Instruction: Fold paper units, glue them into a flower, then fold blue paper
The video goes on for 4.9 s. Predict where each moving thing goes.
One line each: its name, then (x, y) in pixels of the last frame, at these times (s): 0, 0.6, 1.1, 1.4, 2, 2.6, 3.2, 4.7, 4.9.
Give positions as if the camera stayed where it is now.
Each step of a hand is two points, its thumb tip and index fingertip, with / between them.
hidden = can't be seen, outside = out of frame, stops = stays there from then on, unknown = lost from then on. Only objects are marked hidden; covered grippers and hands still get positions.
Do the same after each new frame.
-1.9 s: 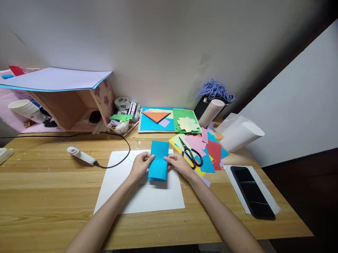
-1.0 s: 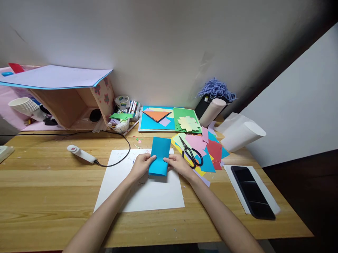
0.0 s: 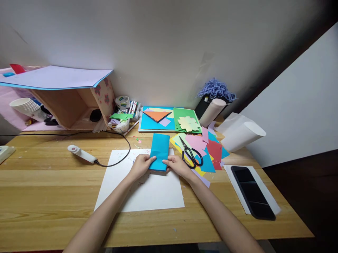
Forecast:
left hand: (156, 156)/(152, 166) (157, 155)/(154, 162) (158, 157)/(155, 158) (157, 159)/(155, 158) (164, 162)/(162, 164) (159, 158)/(157, 165) (161, 158)/(159, 165) (157, 159)/(154, 166) (158, 156)/(155, 163)
right hand: (161, 160)/(162, 165) (161, 161)/(163, 165) (160, 163)/(161, 164) (161, 166)/(159, 163) (162, 157)/(162, 165) (176, 146)/(176, 154) (161, 160)/(161, 160) (178, 146)/(177, 146) (170, 153)/(171, 155)

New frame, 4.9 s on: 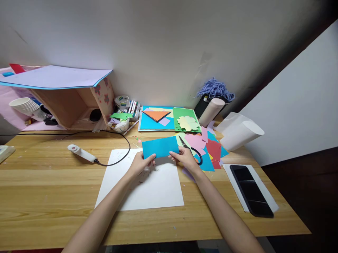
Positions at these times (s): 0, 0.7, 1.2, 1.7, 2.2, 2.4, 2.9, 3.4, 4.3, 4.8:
blue folding paper sheet: (161, 148) (157, 148) (159, 147) (164, 144) (162, 144) (161, 144) (176, 132) (171, 134) (153, 148) (156, 154)
left hand: (157, 155)/(155, 162) (158, 156)/(157, 158) (154, 155)/(153, 159) (150, 152)/(148, 153) (147, 150)/(148, 153) (146, 149)/(148, 152) (164, 176)/(162, 154) (154, 137)/(152, 133) (148, 146)/(151, 145) (150, 159)/(153, 147)
right hand: (169, 152)/(170, 155) (165, 154)/(168, 157) (167, 153)/(171, 157) (173, 149)/(179, 154) (173, 148)/(178, 154) (175, 147)/(177, 149) (188, 140)/(189, 141) (184, 141)/(185, 143) (166, 154)/(167, 153) (171, 157)/(167, 156)

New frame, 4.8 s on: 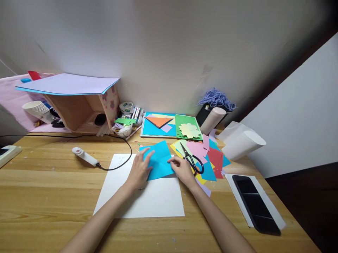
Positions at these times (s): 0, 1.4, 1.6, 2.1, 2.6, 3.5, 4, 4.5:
left hand: (152, 165)/(155, 153) (151, 164)/(148, 161) (151, 164)/(149, 161) (150, 164)/(148, 161) (153, 170)/(158, 165) (141, 178)/(152, 169) (141, 176)/(144, 176) (156, 168)/(157, 165)
right hand: (172, 163)/(168, 163) (167, 161)/(172, 164) (167, 160)/(172, 164) (168, 160)/(172, 164) (168, 159)/(170, 158) (168, 169)/(163, 168) (174, 169)/(167, 167) (173, 168)/(167, 165)

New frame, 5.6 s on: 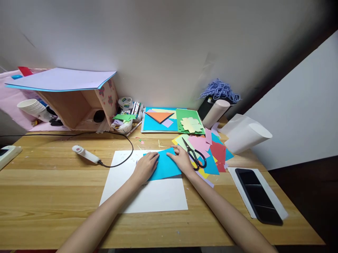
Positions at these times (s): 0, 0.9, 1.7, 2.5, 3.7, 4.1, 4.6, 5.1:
left hand: (158, 161)/(161, 155) (157, 162)/(160, 155) (157, 163)/(162, 154) (160, 167)/(163, 156) (160, 168)/(164, 157) (159, 168)/(164, 157) (160, 168)/(164, 157) (166, 174)/(171, 161)
right hand: (168, 153)/(169, 147) (167, 163)/(161, 160) (167, 164)/(160, 160) (168, 166)/(161, 164) (170, 164)/(166, 156) (169, 165)/(165, 157) (173, 170)/(167, 163) (232, 179)/(242, 170)

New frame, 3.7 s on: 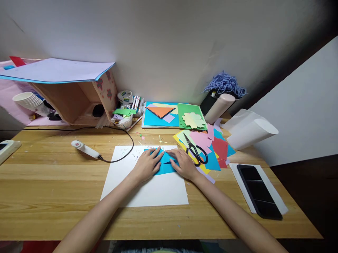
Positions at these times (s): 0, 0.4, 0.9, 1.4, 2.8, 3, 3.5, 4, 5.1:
blue folding paper sheet: (161, 162) (161, 162) (162, 161) (164, 163) (177, 176) stops
left hand: (160, 163)/(165, 152) (160, 163)/(165, 152) (161, 163)/(165, 153) (167, 169)/(172, 157) (174, 182)/(182, 168) stops
right hand: (171, 159)/(167, 152) (170, 161)/(166, 152) (174, 165)/(168, 158) (234, 175)/(244, 166) (272, 193)/(272, 186) (268, 194)/(270, 187) (262, 198)/(270, 189) (260, 172)/(252, 162) (278, 179)/(260, 174)

